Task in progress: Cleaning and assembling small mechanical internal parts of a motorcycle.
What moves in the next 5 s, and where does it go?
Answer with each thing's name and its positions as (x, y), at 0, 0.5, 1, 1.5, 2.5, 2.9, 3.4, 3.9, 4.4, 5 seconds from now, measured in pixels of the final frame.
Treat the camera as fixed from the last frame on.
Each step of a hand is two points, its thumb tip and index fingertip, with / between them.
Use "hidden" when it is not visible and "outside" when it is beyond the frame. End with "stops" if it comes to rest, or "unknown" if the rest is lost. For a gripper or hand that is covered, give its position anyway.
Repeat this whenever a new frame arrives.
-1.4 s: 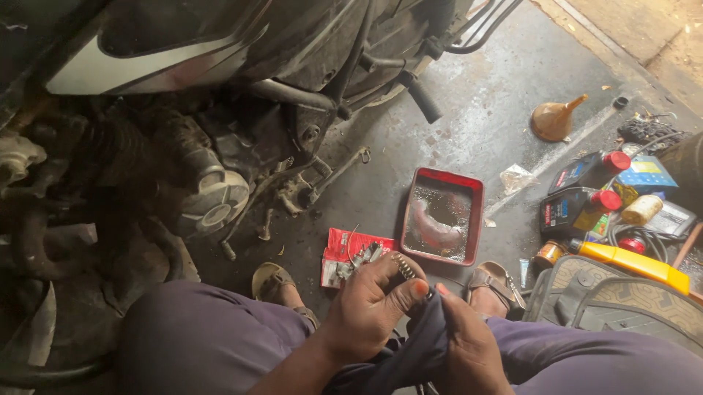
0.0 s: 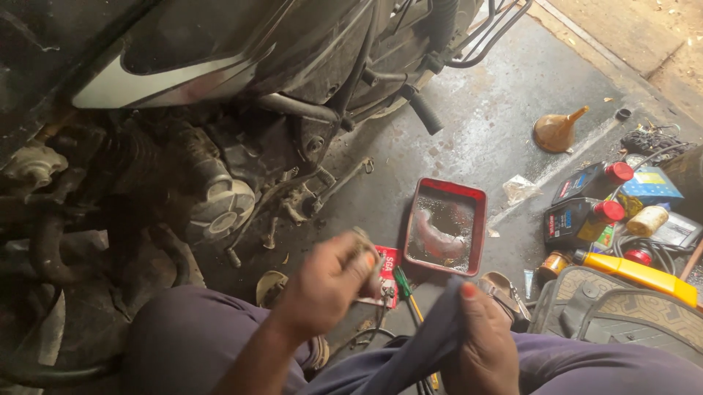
small metal coil spring: (364, 244) (384, 269) (404, 295) (398, 278) (401, 298) (403, 306) (403, 303) (404, 300) (406, 299) (396, 284)
dark blue cloth rag: (423, 342) (393, 328) (413, 322) (422, 336) (401, 337) (401, 347) (403, 340) (404, 345) (415, 338) (414, 336)
left hand: (367, 249)/(377, 261) (387, 329)/(386, 323) (397, 311)/(392, 303) (400, 282)/(401, 278) (401, 292)/(402, 290) (406, 287)/(394, 301) (407, 292)/(393, 300) (395, 305)/(392, 305) (395, 307)/(409, 293) (398, 295)/(399, 285)
right hand: (461, 290)/(440, 300) (402, 314)/(404, 297) (441, 290)/(425, 295) (460, 284)/(450, 271) (413, 306)/(421, 289) (412, 321)/(414, 305) (419, 316)/(422, 297) (421, 314)/(422, 299) (425, 308)/(424, 304) (431, 297)/(424, 299)

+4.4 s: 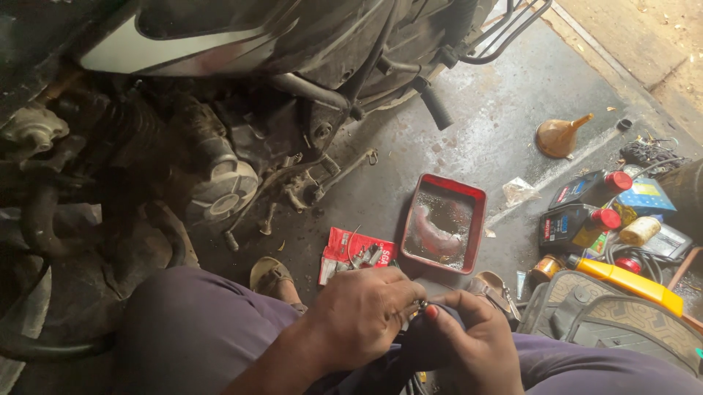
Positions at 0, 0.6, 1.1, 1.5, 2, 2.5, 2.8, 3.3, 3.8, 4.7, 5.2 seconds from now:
small metal coil spring: (418, 306) (410, 291) (369, 239) (392, 289) (362, 263) (356, 264) (384, 307) (396, 300) (388, 292) (376, 285) (385, 282)
dark blue cloth rag: (420, 343) (419, 342) (418, 338) (419, 351) (395, 325) (405, 324) (431, 333) (428, 339) (403, 354) stops
left hand: (407, 314)/(421, 300) (411, 302)/(414, 292) (361, 226)/(370, 221) (411, 283)/(415, 281) (396, 268)/(398, 280) (382, 254)/(385, 266) (419, 323)/(421, 319) (430, 325)/(428, 297) (420, 302)/(414, 312) (339, 243)/(369, 251) (345, 242)/(376, 255)
right hand: (431, 314)/(430, 310) (439, 303)/(431, 305) (448, 305)/(443, 305) (449, 306)/(441, 301) (432, 324)/(430, 306) (467, 320)/(437, 303) (460, 314)/(439, 290) (445, 314)/(441, 298) (417, 323)/(425, 295) (408, 323)/(411, 310) (425, 320)/(430, 307)

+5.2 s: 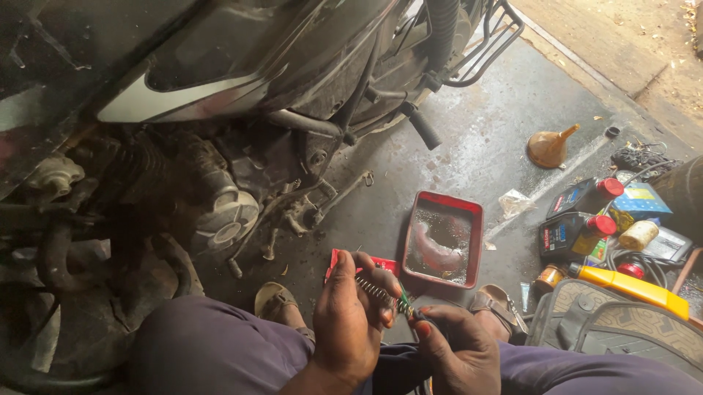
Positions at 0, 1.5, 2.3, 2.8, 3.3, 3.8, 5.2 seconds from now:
small metal coil spring: (379, 293) (406, 287) (396, 289) (391, 285) (405, 290) (398, 283) (404, 283)
dark blue cloth rag: (402, 362) (413, 358) (413, 352) (408, 354) (414, 363) stops
left hand: (337, 256)/(367, 266) (429, 304)/(428, 297) (421, 295)/(417, 299) (416, 290)/(409, 296) (422, 304)/(424, 299) (413, 296)/(420, 294) (407, 284)/(412, 267)
right hand: (423, 329)/(426, 316) (441, 313)/(440, 302) (442, 309)/(446, 294) (421, 319)/(429, 300) (449, 320)/(446, 305) (440, 321)/(442, 302) (451, 318)/(464, 307)

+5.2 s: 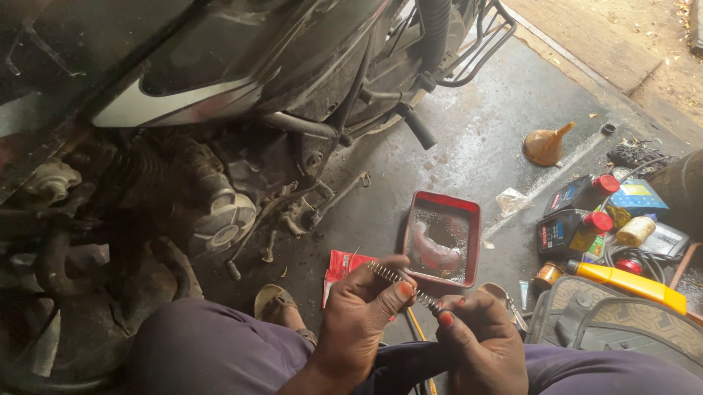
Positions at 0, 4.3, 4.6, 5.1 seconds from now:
left hand: (405, 286)/(409, 269) (372, 305)/(374, 294) (374, 303)/(378, 292) (388, 298)/(385, 280)
right hand: (449, 320)/(463, 308) outside (525, 346)/(521, 340) (515, 221)/(513, 222)

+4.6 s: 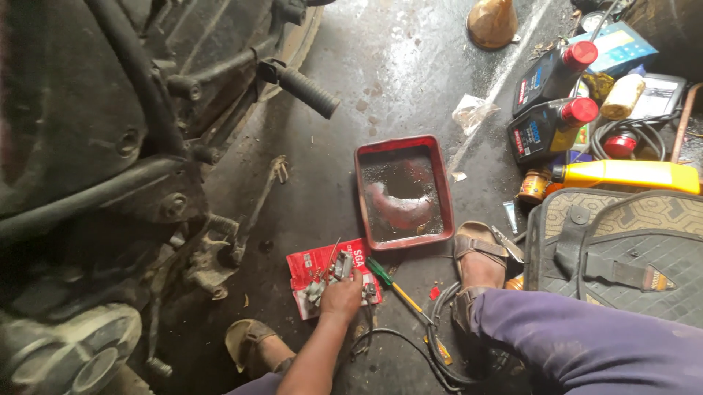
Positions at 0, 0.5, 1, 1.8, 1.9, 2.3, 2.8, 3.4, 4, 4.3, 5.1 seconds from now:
cylindrical carburetor slide with needle: hidden (349, 278) (335, 300) outside outside outside outside outside outside outside outside
left hand: (352, 287)/(354, 272) (356, 290)/(348, 271) (341, 328)/(331, 293) outside outside outside outside outside outside outside outside
right hand: (513, 317)/(509, 306) (463, 188)/(465, 182) outside/(401, 392) outside outside outside outside outside outside outside outside

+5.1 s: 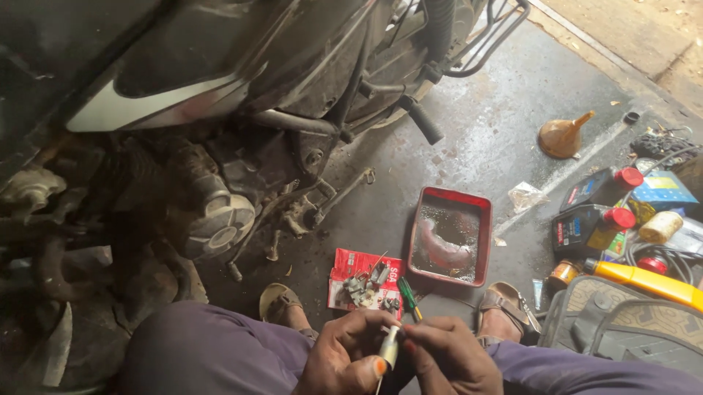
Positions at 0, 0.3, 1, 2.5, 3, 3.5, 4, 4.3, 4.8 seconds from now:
dark blue cloth rag: (403, 371) (396, 375) (407, 363) (407, 361) (398, 377) (397, 379) (414, 359) (399, 387) (392, 379)
cylindrical carburetor slide with needle: (389, 348) (386, 345) (381, 327) (389, 328) (386, 349) (387, 349) (379, 341) (371, 336) (383, 364)
left hand: (372, 362)/(393, 328) (370, 359)/(390, 323) (366, 346)/(387, 307) (368, 336)/(400, 318) (373, 358)/(404, 331) (376, 364)/(402, 334) (367, 358)/(394, 322) (356, 341)/(378, 302) (366, 380)/(378, 349)
right hand: (408, 358)/(404, 341) (405, 353)/(404, 340) (425, 336)/(422, 324) (428, 347)/(431, 322) (410, 362)/(402, 340) (409, 364)/(402, 344) (439, 349)/(433, 336) (431, 341)/(422, 326) (416, 373)/(420, 353)

